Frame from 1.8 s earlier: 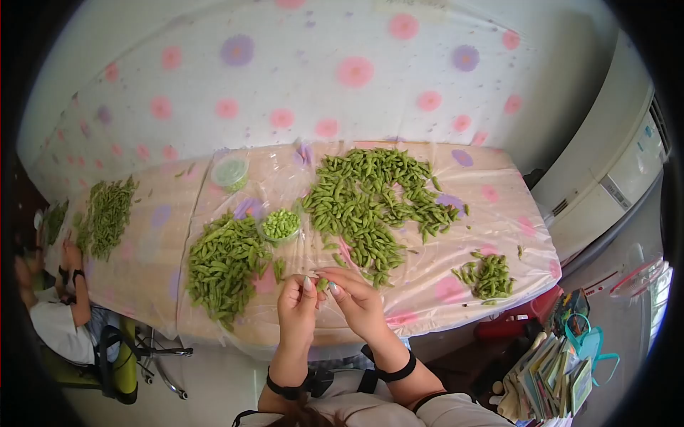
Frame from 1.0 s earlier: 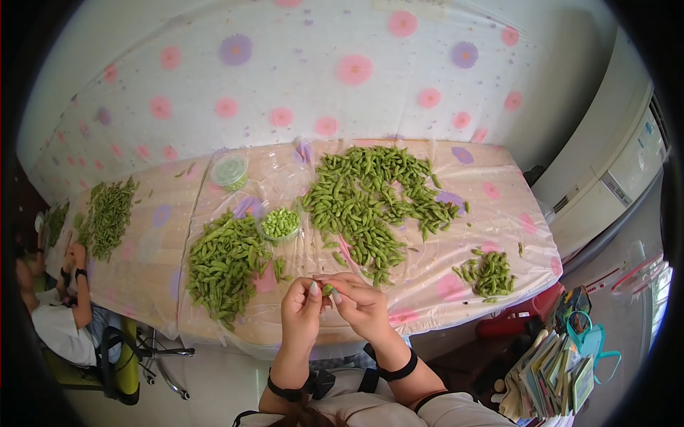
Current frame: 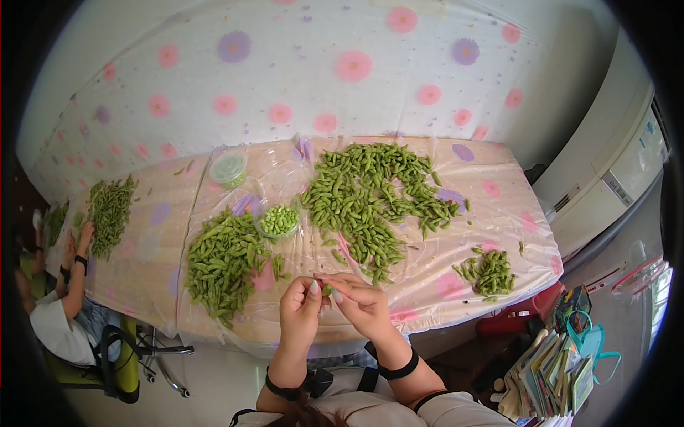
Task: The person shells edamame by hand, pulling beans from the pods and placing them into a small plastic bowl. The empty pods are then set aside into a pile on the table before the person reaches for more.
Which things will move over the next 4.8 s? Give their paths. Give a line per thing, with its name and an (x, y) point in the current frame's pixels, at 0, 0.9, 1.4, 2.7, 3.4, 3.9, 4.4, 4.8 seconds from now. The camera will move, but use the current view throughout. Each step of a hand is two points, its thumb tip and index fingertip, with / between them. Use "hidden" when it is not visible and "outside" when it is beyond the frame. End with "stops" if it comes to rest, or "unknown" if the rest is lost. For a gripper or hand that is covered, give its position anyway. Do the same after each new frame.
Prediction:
left hand: (315, 281)/(323, 287) (319, 285)/(323, 291) (331, 293)/(328, 283) (332, 294)/(335, 287) (306, 287)/(315, 296) stops

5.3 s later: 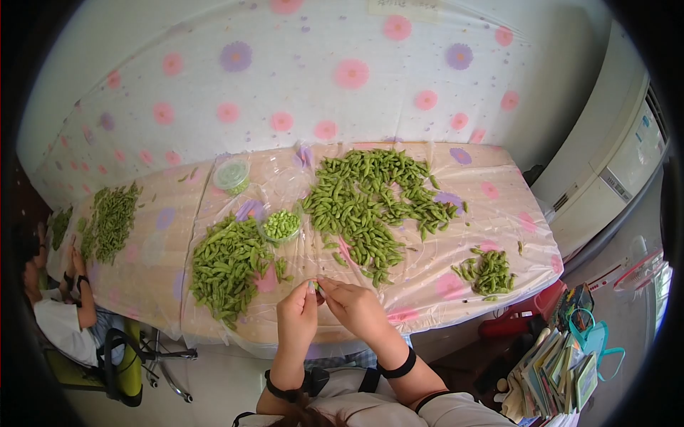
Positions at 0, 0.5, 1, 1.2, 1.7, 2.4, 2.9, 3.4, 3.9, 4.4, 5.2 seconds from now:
green edamame pod: (315, 285) (315, 285) (316, 285) (316, 284) (314, 284) (315, 284) (314, 288) (289, 283) (291, 281) (303, 285) (313, 284)
left hand: (313, 288)/(320, 280) (314, 289)/(320, 284) (313, 290)/(316, 284) (311, 289)/(313, 282) (310, 290)/(313, 281) (310, 288)/(312, 280) (308, 291)/(306, 277) (280, 286)/(282, 276) (286, 285)/(285, 274) (297, 286)/(295, 278) (305, 287)/(302, 277)
right hand: (329, 297)/(322, 278) (327, 296)/(321, 279) (325, 296)/(321, 276) (324, 295)/(319, 276) (322, 298)/(319, 279) (324, 296)/(321, 276) (324, 293)/(318, 275) (302, 301)/(302, 271) (306, 298)/(304, 270) (313, 294)/(306, 271) (319, 284)/(313, 277)

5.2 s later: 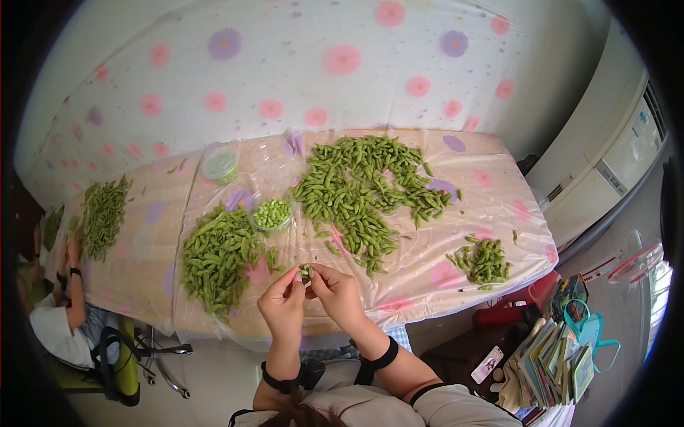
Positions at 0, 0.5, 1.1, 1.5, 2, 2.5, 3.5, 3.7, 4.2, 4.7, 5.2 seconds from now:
left hand: (297, 278)/(294, 267) (295, 270)/(293, 269) (259, 211)/(256, 199) (290, 256)/(292, 257) (298, 268)/(297, 268) (307, 269)/(303, 266) (314, 277)/(312, 271) (311, 278)/(310, 271) (268, 222)/(262, 210) (261, 235)/(258, 227) (263, 200)/(254, 191)
right hand: (312, 274)/(305, 267) (303, 279)/(302, 266) (320, 270)/(318, 261) (318, 270)/(316, 263) (312, 271)/(311, 266) (317, 267)/(311, 261) (322, 266)/(319, 259) (320, 264)/(320, 264) stops

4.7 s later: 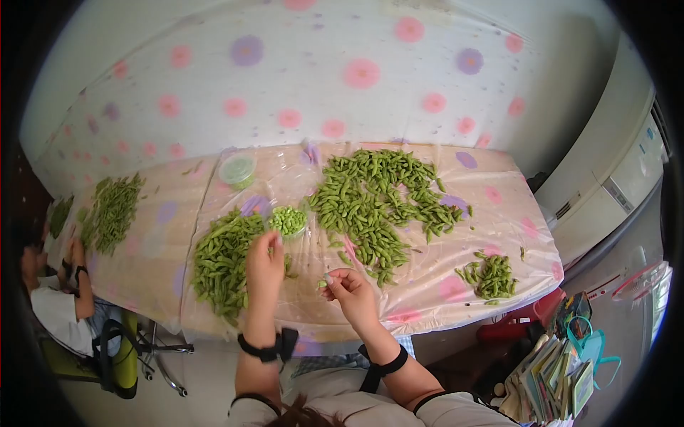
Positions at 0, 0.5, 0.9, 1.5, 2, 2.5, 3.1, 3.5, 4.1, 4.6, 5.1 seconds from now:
green edamame pod: (323, 283) (327, 283) (323, 285) (317, 292) (318, 292) (320, 292) (313, 290) (306, 291) (258, 280) (260, 273) hidden
left hand: (278, 242)/(275, 234) (279, 208)/(270, 198) (272, 208)/(274, 196) (269, 213)/(277, 196) (270, 215)/(266, 206) (241, 211)/(244, 192) (258, 284)/(261, 277) (304, 297)/(306, 299) (257, 283)/(265, 295) (213, 264)/(226, 274) (271, 206)/(272, 203)
right hand: (330, 278)/(328, 275) (335, 278)/(333, 275) (330, 280)/(329, 276) (322, 287)/(321, 284) (323, 287)/(322, 283) (324, 288)/(322, 283) (313, 290)/(315, 281) (309, 293)/(313, 278) (262, 279)/(261, 270) (269, 275)/(266, 263) (281, 298)/(277, 291)

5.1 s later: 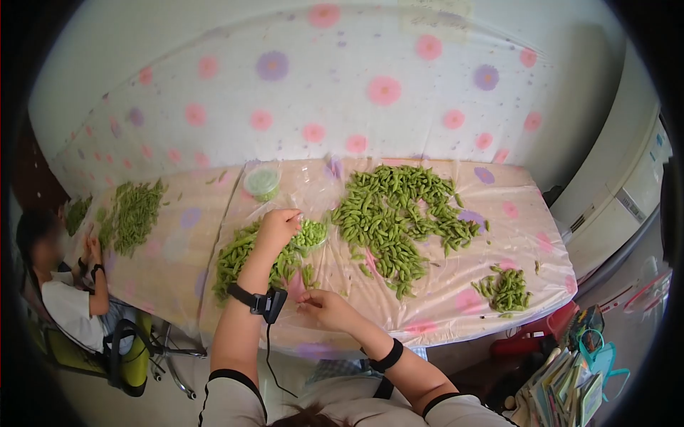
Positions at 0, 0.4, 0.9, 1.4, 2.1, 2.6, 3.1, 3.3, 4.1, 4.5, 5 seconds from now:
left hand: (296, 218)/(297, 216) (285, 240)/(285, 237) (287, 264)/(289, 260) (286, 265)/(286, 261) (283, 264)/(284, 259) (286, 261)/(288, 255) (295, 247)/(296, 241) (315, 226)/(314, 219) (302, 212)/(300, 208) (301, 220)/(300, 210) (358, 237)/(359, 232)
right hand: (303, 306)/(299, 300) (327, 301)/(321, 292) (449, 329)/(443, 312) (446, 394)/(449, 381) outside (531, 370)/(532, 376) (495, 186)/(488, 190) (488, 144)/(475, 145) (417, 188)/(413, 191) (403, 216)/(401, 215) (392, 241)/(385, 234)

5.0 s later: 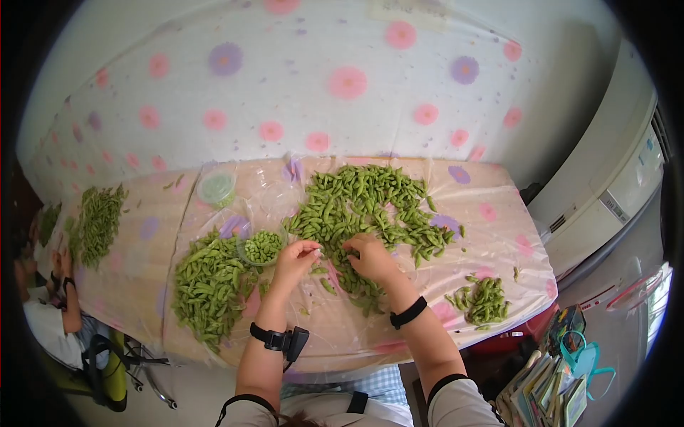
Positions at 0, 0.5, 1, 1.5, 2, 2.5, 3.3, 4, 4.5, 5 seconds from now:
green edamame pod: hidden hidden (328, 247) (323, 257) (322, 263) (321, 263) (311, 262) (315, 268) stops
left hand: (316, 251)/(318, 245) (313, 258)/(316, 252) (313, 252)/(311, 236) (313, 254)/(315, 240) (322, 264)/(324, 255) (320, 267)/(320, 260) (304, 257)/(307, 251) (303, 268)/(312, 259) stops
right hand: (355, 255)/(347, 248) (326, 276)/(325, 267) (332, 256)/(334, 246) (330, 259)/(336, 252) (325, 262)/(328, 264) (322, 262)/(327, 267) (319, 269)/(317, 260) (320, 277)/(319, 267) (322, 276)/(319, 270) (323, 273)/(319, 278)

